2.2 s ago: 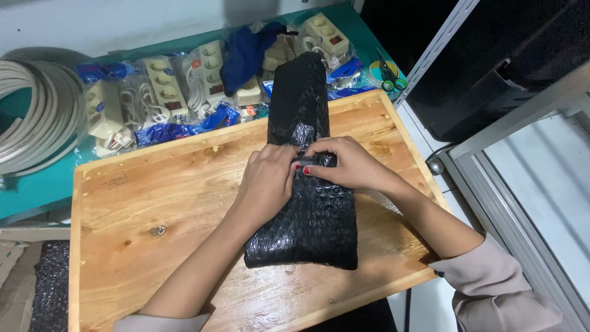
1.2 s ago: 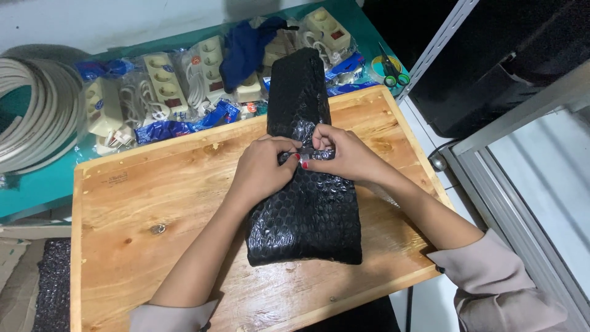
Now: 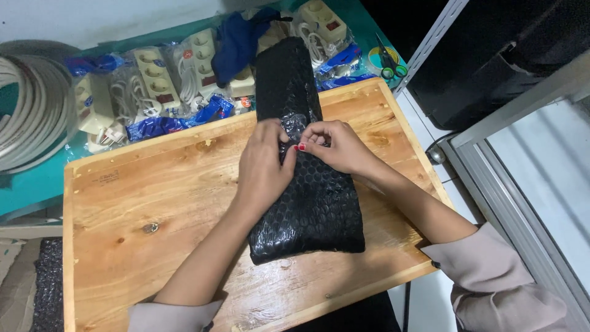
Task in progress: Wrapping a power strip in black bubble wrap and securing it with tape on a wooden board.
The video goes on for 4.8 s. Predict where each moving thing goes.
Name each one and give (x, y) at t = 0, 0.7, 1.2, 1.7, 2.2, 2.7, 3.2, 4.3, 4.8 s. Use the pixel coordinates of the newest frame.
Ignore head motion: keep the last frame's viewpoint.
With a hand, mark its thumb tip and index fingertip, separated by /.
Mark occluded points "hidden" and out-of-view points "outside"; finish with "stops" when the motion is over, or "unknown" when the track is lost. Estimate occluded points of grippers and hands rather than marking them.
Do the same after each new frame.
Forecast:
black bubble-wrapped package: (300, 162) (298, 161) (297, 159) (296, 158) (294, 156) (293, 156) (294, 155) (299, 172) (300, 182)
left hand: (291, 150)/(284, 144) (289, 149)/(258, 113) (289, 146)/(250, 110) (290, 138)/(250, 114) (262, 108)/(243, 113) (273, 110)/(256, 115) (279, 123)/(243, 104) (287, 252)/(298, 204) (281, 224)/(293, 198)
right hand: (301, 147)/(299, 146) (298, 145)/(301, 145) (300, 144)/(305, 145) (308, 137)/(303, 135) (287, 186)/(291, 141) (288, 189)/(279, 141) (304, 155)/(288, 110) (336, 205)/(312, 176) (316, 210)/(311, 195)

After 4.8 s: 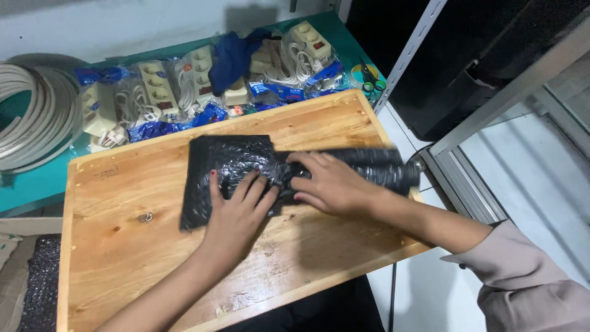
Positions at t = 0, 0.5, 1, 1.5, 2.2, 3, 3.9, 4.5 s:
black bubble-wrapped package: (281, 175) (276, 202) (266, 216) (260, 232) (251, 236) (254, 237) (239, 200) (231, 206)
left hand: (264, 215)/(274, 189) (270, 226)/(266, 203) (268, 241)/(268, 230) (239, 254)/(250, 244) (233, 264)/(230, 260) (238, 269)/(251, 265) (236, 246)/(236, 240) (236, 231)/(149, 228)
right hand: (295, 199)/(291, 187) (280, 222)/(287, 219) (272, 227)/(279, 234) (309, 236)/(272, 239) (274, 255)/(252, 264) (281, 274)/(262, 272) (262, 202)/(261, 206) (266, 187)/(259, 196)

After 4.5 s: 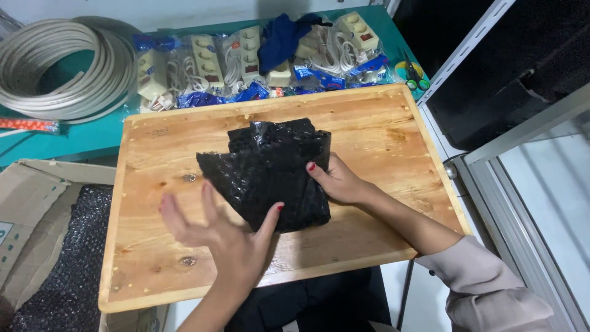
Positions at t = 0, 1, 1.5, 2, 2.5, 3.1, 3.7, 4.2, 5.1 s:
black bubble-wrapped package: (277, 177) (289, 176) (287, 171) (284, 164) (279, 159) (277, 151) (274, 150) (274, 160) (275, 184)
left hand: (280, 200)/(209, 182) (258, 153)/(259, 150) (260, 151)/(253, 148) (251, 149)/(267, 133) (271, 149)/(260, 142) (265, 136)/(260, 143) (276, 132)/(268, 113) (280, 142)/(271, 130) (295, 164)/(298, 147)
right hand: (309, 165)/(298, 174) (300, 152)/(291, 145) (302, 136)/(275, 125) (276, 153)/(270, 121) (273, 138)/(273, 143) (273, 122)/(275, 131) (271, 125)/(271, 131) (271, 125)/(267, 126) outside

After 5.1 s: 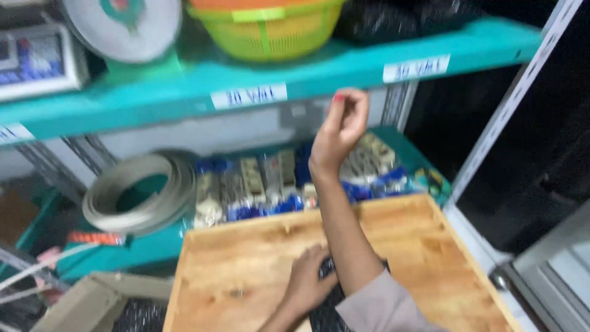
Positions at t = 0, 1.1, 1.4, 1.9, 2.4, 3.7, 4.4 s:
black bubble-wrapped package: (330, 300) hidden hidden (325, 271) (325, 271) outside (360, 320)
piece of clear tape: hidden (295, 103) (293, 96) (301, 105) (308, 180) hidden (346, 268)
left hand: (337, 273)/(338, 255) (298, 96)/(303, 94) (293, 89)/(297, 84) (307, 114)/(310, 107) (303, 188)/(283, 178) (339, 282)/(333, 269) (346, 281)/(336, 263)
right hand: (344, 96)/(338, 100) (300, 114)/(296, 114) (298, 114)/(295, 114) (307, 112)/(304, 114) (315, 178)/(336, 177) (312, 254)/(336, 248) (351, 275)/(352, 262)

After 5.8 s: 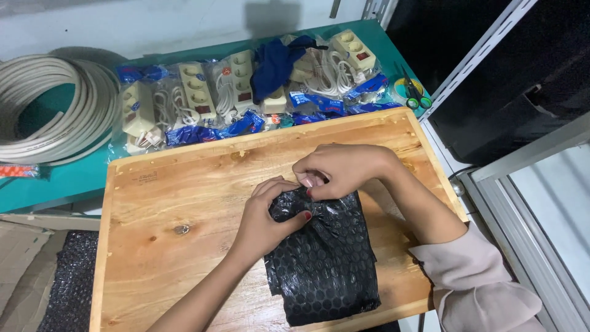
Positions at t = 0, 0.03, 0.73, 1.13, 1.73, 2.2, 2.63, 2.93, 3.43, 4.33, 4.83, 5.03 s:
black bubble-wrapped package: (323, 255) (323, 255) (323, 253) (323, 254) (324, 253) (323, 250) (318, 252) (317, 251) (316, 252) (312, 249) (312, 274) (308, 278)
left hand: (310, 217)/(299, 191) (310, 217)/(299, 191) (310, 213)/(301, 190) (311, 220)/(300, 191) (309, 214)/(298, 188) (336, 271)/(317, 210) (358, 311)/(340, 233) (357, 310)/(341, 233) (356, 311)/(342, 234) (262, 179)/(274, 183) (250, 253)/(239, 253) (287, 237)/(270, 193)
right hand: (313, 194)/(317, 189) (315, 192)/(318, 188) (316, 183)/(315, 186) (309, 178)/(307, 184) (304, 179)/(304, 185) (304, 180)/(305, 186) (304, 184)/(305, 190) (302, 185)/(294, 190) (304, 155)/(310, 152) (324, 156)/(327, 166) (380, 261)/(374, 234) (356, 268)/(361, 236)

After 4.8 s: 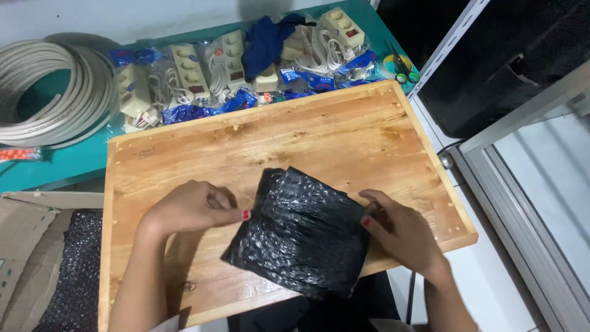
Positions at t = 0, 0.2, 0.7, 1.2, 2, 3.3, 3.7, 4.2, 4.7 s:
black bubble-wrapped package: (302, 232) (298, 234) (316, 194) (313, 180) (300, 172) (300, 175) (315, 174) (319, 168) (325, 167)
left hand: (245, 216)/(235, 219) (277, 198)/(262, 162) (283, 210)/(255, 165) (296, 202)/(286, 184) (294, 184)/(290, 160) (260, 176)/(265, 170) (329, 178)/(325, 153) (325, 168)/(322, 163) (325, 161)/(326, 158)
right hand: (365, 220)/(360, 197) (343, 226)/(348, 199) (350, 206)/(366, 165) (332, 191)/(337, 176) (306, 185)/(327, 169) (318, 167)/(325, 158) (319, 170)/(326, 158) (364, 178)/(364, 171) (357, 163)/(360, 159)

